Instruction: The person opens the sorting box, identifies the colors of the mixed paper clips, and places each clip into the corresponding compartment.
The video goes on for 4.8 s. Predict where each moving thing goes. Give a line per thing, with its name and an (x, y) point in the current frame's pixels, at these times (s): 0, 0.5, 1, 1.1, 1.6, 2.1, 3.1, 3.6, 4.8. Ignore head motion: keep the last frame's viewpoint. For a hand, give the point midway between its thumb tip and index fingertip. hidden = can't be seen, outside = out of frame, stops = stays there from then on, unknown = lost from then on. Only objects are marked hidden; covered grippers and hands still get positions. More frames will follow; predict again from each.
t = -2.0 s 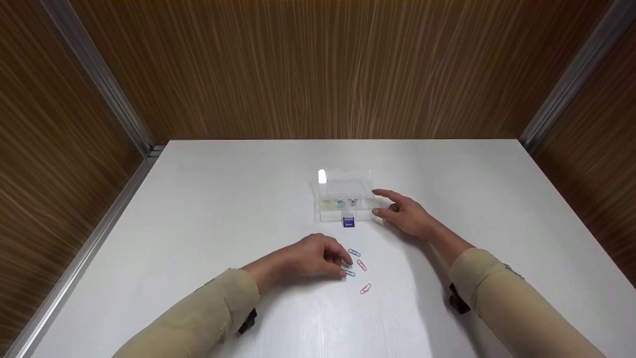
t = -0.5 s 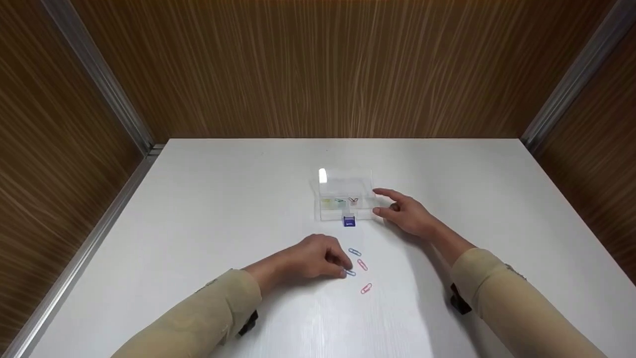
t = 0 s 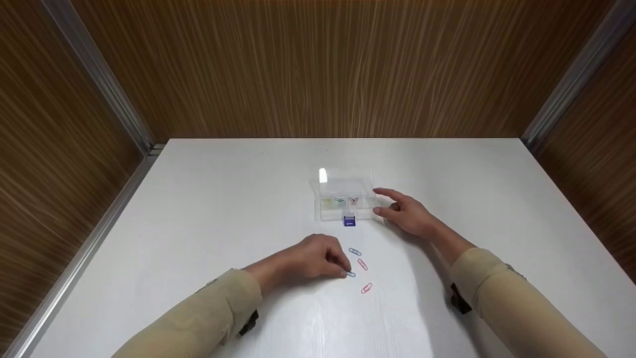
blue paper clip: (350, 273) (350, 275) (350, 276) (350, 276) (350, 277) (348, 274) (348, 251) (336, 215) (330, 209)
left hand: (353, 270) (353, 271) (352, 271) (352, 271) (351, 271) (350, 270) (349, 248) (337, 214) (331, 206)

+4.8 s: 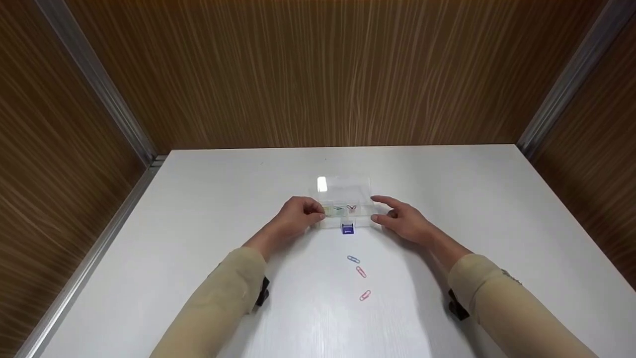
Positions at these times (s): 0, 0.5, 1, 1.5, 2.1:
left hand: (329, 214) (330, 213) (348, 239) (357, 249) (359, 255)

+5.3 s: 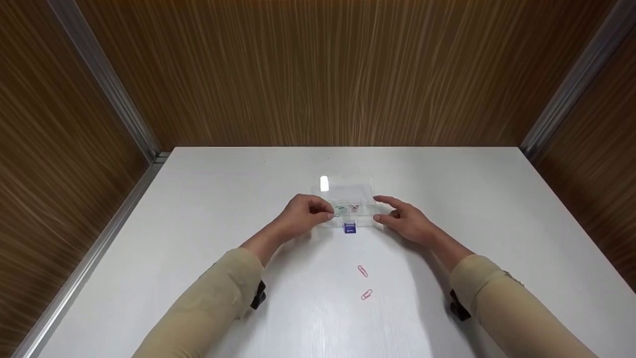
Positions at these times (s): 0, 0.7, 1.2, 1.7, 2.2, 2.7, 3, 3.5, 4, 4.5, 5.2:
left hand: (338, 212) (332, 211) (333, 214) (335, 212) (359, 248) (365, 258) (367, 262) stops

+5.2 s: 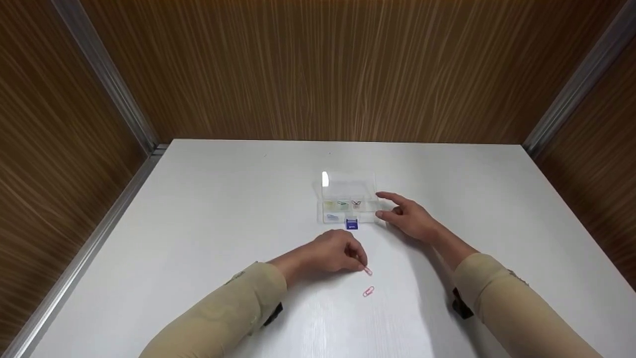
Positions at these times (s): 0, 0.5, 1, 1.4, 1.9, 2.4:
red paper clip: (368, 271) (367, 255) (366, 214) (363, 205) (362, 208) hidden
left hand: (369, 265) (368, 252) (368, 213) (366, 202) (365, 205) (370, 210)

